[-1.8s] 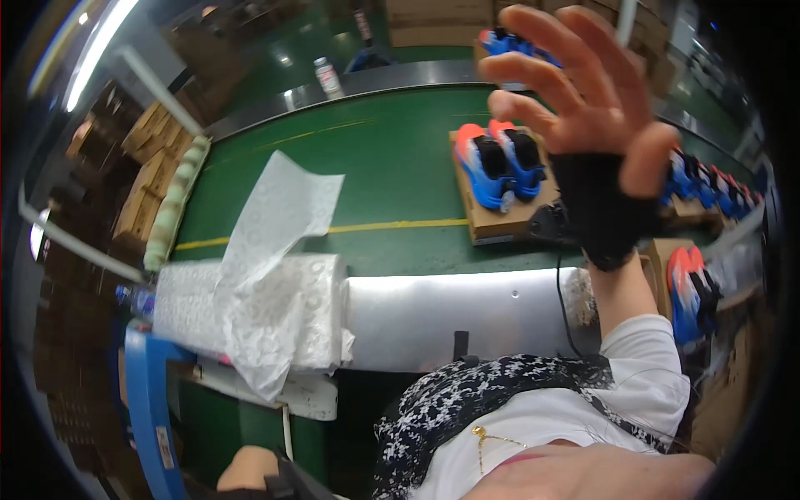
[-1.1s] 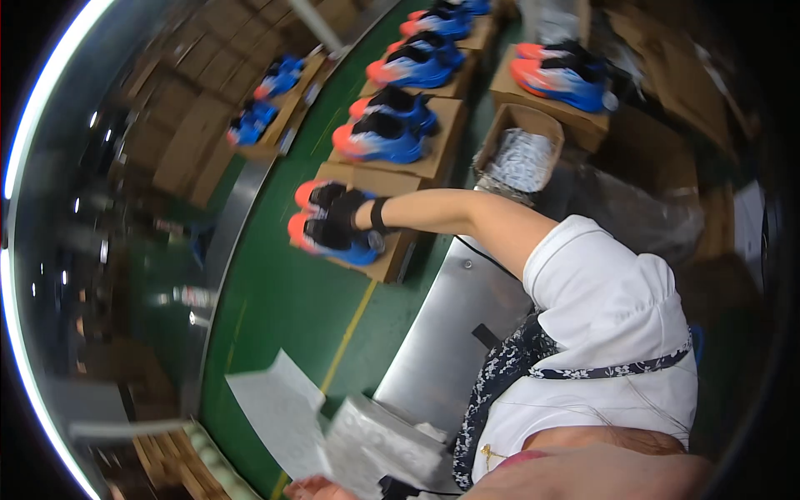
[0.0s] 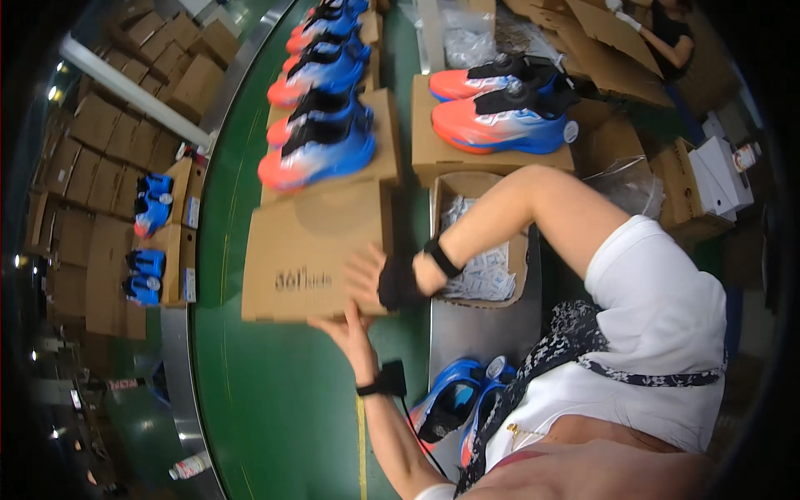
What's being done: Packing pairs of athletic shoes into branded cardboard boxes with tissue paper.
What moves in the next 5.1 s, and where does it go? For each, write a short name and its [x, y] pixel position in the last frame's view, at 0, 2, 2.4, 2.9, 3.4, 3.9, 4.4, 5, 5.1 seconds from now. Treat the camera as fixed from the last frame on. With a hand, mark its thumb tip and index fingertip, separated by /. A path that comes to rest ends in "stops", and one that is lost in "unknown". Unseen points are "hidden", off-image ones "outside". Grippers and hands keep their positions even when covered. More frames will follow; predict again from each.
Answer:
brown 361° kids shoebox: [315, 254] [335, 461] stops
patterned white tissue sheet: hidden outside outside [334, 487] [324, 446] [310, 496] [338, 498] [326, 424] [328, 431]
left hand: [348, 302]/[313, 304] outside [332, 473]/[332, 465] [380, 475]/[342, 487] [388, 434]/[358, 425] outside outside/[374, 495] [378, 470]/[384, 456] [377, 462]/[385, 446]
right hand: [375, 302]/[346, 287] [448, 439]/[407, 452] [414, 431]/[388, 426] [285, 215]/[281, 208] [295, 164]/[291, 161] [297, 169]/[296, 161] [289, 230]/[257, 213] [513, 367]/[513, 363] [508, 374]/[510, 370]

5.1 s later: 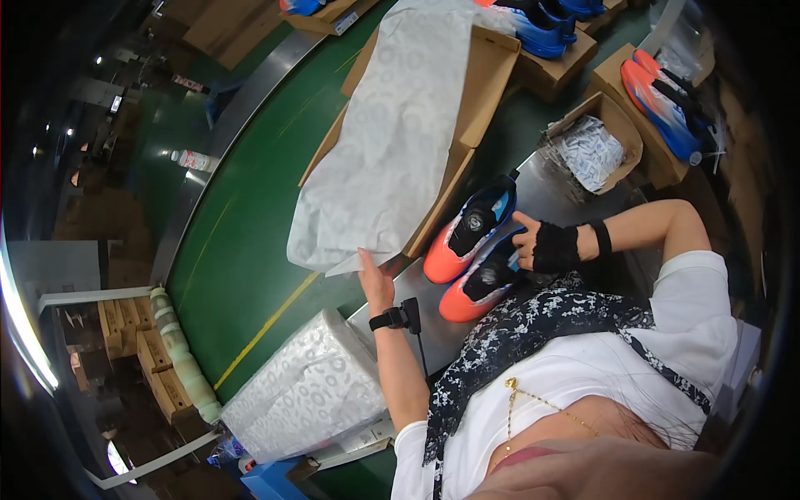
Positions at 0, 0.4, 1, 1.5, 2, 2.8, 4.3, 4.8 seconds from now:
brown 361° kids shoebox: [454, 150] [454, 150] [454, 150] [454, 150] [454, 150] [320, 208] [351, 494] [354, 497]
blue and coral sneaker with round tag: [485, 278] [368, 165] hidden hidden hidden hidden hidden hidden
blue and coral sneaker: [469, 230] [469, 230] [469, 230] [472, 233] [363, 230] hidden hidden hidden
patterned white tissue sheet: [388, 144] [356, 203] [379, 132] [374, 131] [374, 131] hidden hidden hidden
brown 361° kids shoebox: [552, 62] [552, 62] [552, 62] [552, 62] [552, 62] [552, 62] [508, 67] [478, 88]
blue and coral sneaker with round tag: [528, 27] [528, 27] [528, 27] [528, 27] [528, 27] [528, 27] [492, 42] [447, 58]
blue and coral sneaker: [550, 12] [550, 12] [550, 12] [550, 12] [550, 12] [550, 12] [517, 24] [487, 46]
left hand: [359, 249]/[375, 247] [335, 285]/[351, 288] [385, 201]/[380, 192] [425, 230]/[398, 210] [371, 257]/[347, 249] [305, 281]/[319, 271] [367, 494]/[372, 472] [325, 379]/[330, 365]
right hand: [530, 263]/[535, 261] [416, 177]/[430, 171] [441, 157]/[429, 144] [508, 176]/[507, 182] [440, 206]/[439, 211] [419, 211]/[396, 188] [529, 86]/[532, 96] [475, 106]/[477, 121]

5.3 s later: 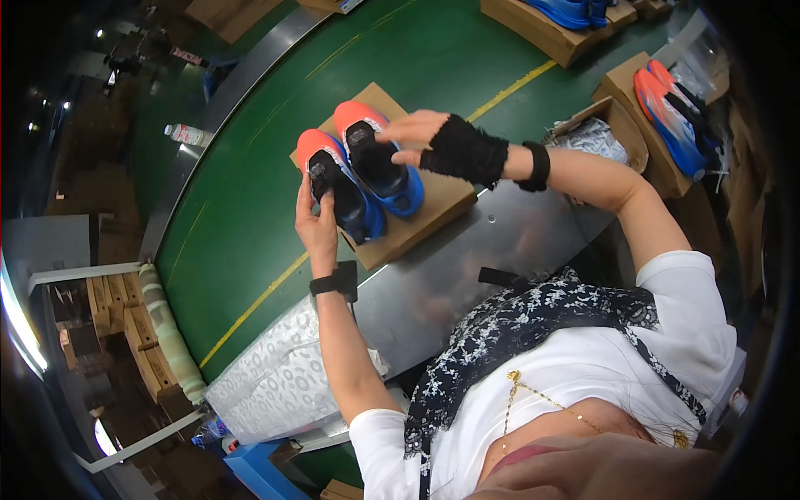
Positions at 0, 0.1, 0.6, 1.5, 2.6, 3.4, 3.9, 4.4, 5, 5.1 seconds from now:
brown 361° kids shoebox: [394, 194] [394, 194] [394, 194] [395, 134] [440, 116] [367, 154] [375, 157] [376, 165] stops
blue and coral sneaker with round tag: [338, 185] [340, 188] [326, 184] [387, 182] [460, 283] stops
blue and coral sneaker: [379, 157] [379, 161] [369, 153] [394, 128] [440, 243] stops
small white desiccant packets: hidden hidden hidden hidden hidden hidden [393, 147] [341, 172] [334, 178] [336, 175]
left hand: [332, 191]/[309, 176] [334, 190]/[310, 172] [293, 148]/[294, 154] [382, 208]/[386, 208] [350, 232]/[326, 224] [387, 239]/[376, 245] [395, 234]/[383, 236] [297, 308]/[305, 303] [285, 367]/[287, 371] [280, 371]/[282, 374]
right hand: [397, 165]/[380, 144] [384, 154]/[362, 127] [321, 116]/[330, 117] [422, 176]/[399, 160] [549, 111]/[547, 119] [536, 176]/[539, 167] [412, 147]/[412, 145] [349, 167]/[343, 164] [331, 170]/[346, 175] [332, 169]/[343, 175]

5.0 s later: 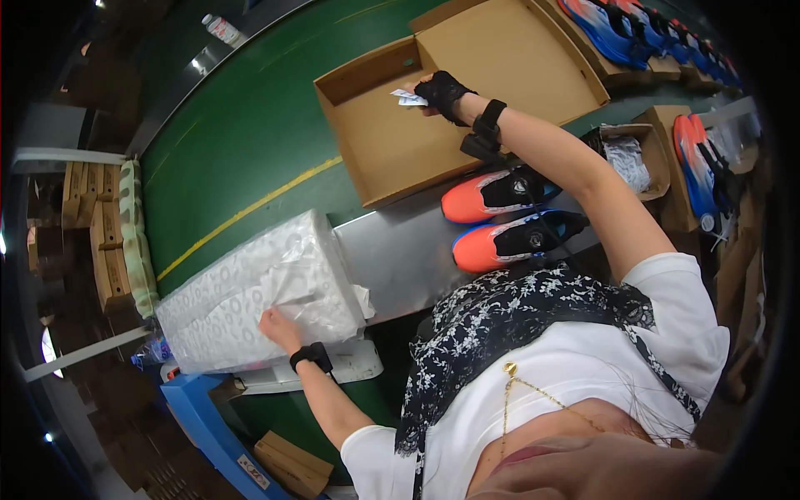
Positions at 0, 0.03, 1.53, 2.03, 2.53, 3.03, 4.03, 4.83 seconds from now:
brown 361° kids shoebox: [444, 106] [444, 106] [444, 106] [444, 106] [444, 106] [444, 106] [444, 106] [389, 111]
blue and coral sneaker with round tag: [516, 241] [516, 241] [516, 241] [516, 241] [490, 228] [454, 175] hidden hidden
blue and coral sneaker: [500, 195] [500, 195] [500, 195] [500, 195] [500, 195] [500, 195] [373, 107] hidden
patterned white tissue sheet: [262, 300] [260, 298] [488, 79] [470, 83] [483, 87] [528, 61] [528, 31] hidden
small white desiccant packets: [409, 97] [413, 95] [637, 81] hidden hidden hidden hidden hidden
left hand: [274, 309]/[274, 314] [267, 312]/[268, 317] [329, 176]/[285, 164] [319, 173]/[316, 172] [350, 181]/[347, 179] [446, 119]/[436, 109] [399, 123]/[386, 122] [317, 169]/[341, 173]
right hand: [411, 87]/[421, 99] [412, 87]/[419, 98] [637, 66]/[630, 66] [619, 149]/[632, 134] [542, 234]/[555, 223] [445, 158]/[446, 148] [508, 137]/[499, 99] [474, 140]/[444, 118]

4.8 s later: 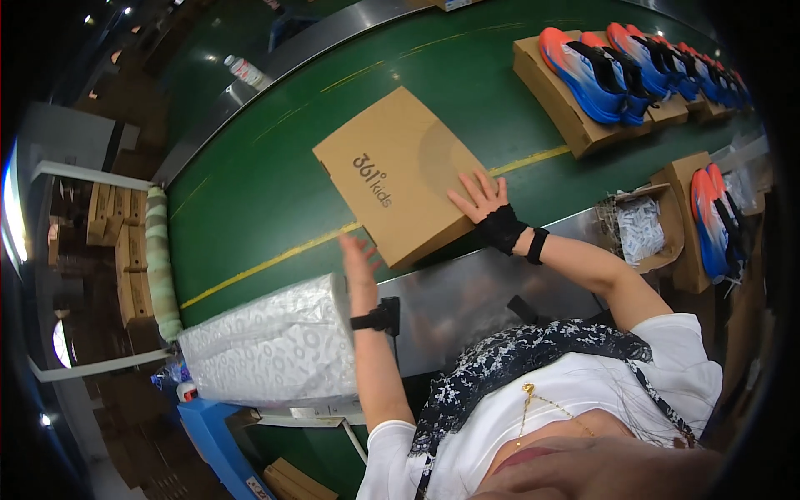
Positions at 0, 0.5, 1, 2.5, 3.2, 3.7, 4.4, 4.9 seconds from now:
brown 361° kids shoebox: [402, 177] [407, 185] [295, 349] hidden [321, 499] stops
brown 361° kids shoebox: [575, 106] [575, 106] [575, 106] [575, 106] [575, 106] [504, 99] [488, 164] [436, 183]
blue and coral sneaker with round tag: [580, 76] [580, 76] [580, 76] [506, 82] [474, 290] [486, 333] stops
blue and coral sneaker: [612, 75] [612, 75] [612, 75] [549, 65] [468, 240] [464, 291] [473, 283] [473, 283]
left hand: [338, 238]/[359, 237] [362, 231]/[379, 226] [311, 416]/[309, 387] [435, 319]/[391, 301] [423, 250]/[391, 226] [465, 269]/[454, 279] [417, 244]/[390, 233] [383, 280]/[356, 269]
right hand: [479, 208]/[452, 190] [469, 210]/[446, 195] [474, 264]/[452, 234] [518, 122]/[517, 95] [527, 285]/[520, 269] [473, 161]/[469, 139] [596, 150]/[583, 127] [602, 171]/[598, 165]

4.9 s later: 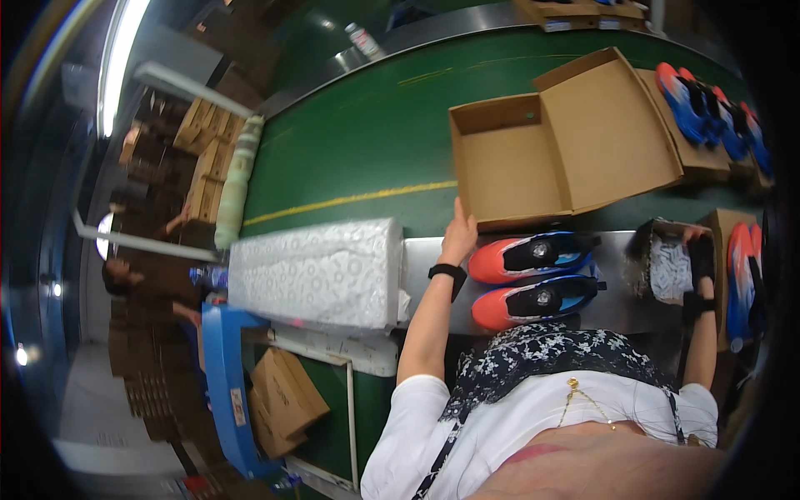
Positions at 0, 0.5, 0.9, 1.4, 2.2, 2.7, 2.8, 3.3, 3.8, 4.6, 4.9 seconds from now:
blue and coral sneaker with round tag: [535, 302] [535, 302] [535, 302] [535, 302] [535, 302] [535, 302] [535, 302] [544, 292] [518, 172] hidden hidden
blue and coral sneaker: [531, 257] [531, 257] [531, 257] [531, 257] [531, 257] [531, 257] [531, 257] [531, 257] [531, 257] [565, 265] [544, 263]
patterned white tissue sheet: hidden hidden [320, 277] [359, 275] [501, 153] [554, 153] [543, 150] [548, 148] [576, 147] [564, 154] [564, 154]
small white desiccant packet: hidden hidden [672, 200] [526, 163] hidden hidden hidden hidden hidden hidden hidden
left hand: [470, 218]/[451, 199] [415, 233]/[405, 220] [357, 281]/[351, 284] [293, 283]/[294, 285] [519, 193]/[510, 160] [432, 197]/[436, 211] [441, 201]/[446, 211] [451, 190]/[450, 186] [490, 152]/[497, 150] [546, 241]/[541, 218] [543, 286]/[542, 240]
right hand: [690, 228]/[689, 222] [677, 261]/[677, 260] [678, 202]/[679, 206] [539, 162]/[534, 157] [672, 108]/[680, 100] [716, 176]/[730, 169] [686, 193]/[701, 174] [571, 310]/[584, 304] [521, 188]/[521, 164] [593, 291]/[586, 247] [578, 276]/[564, 237]

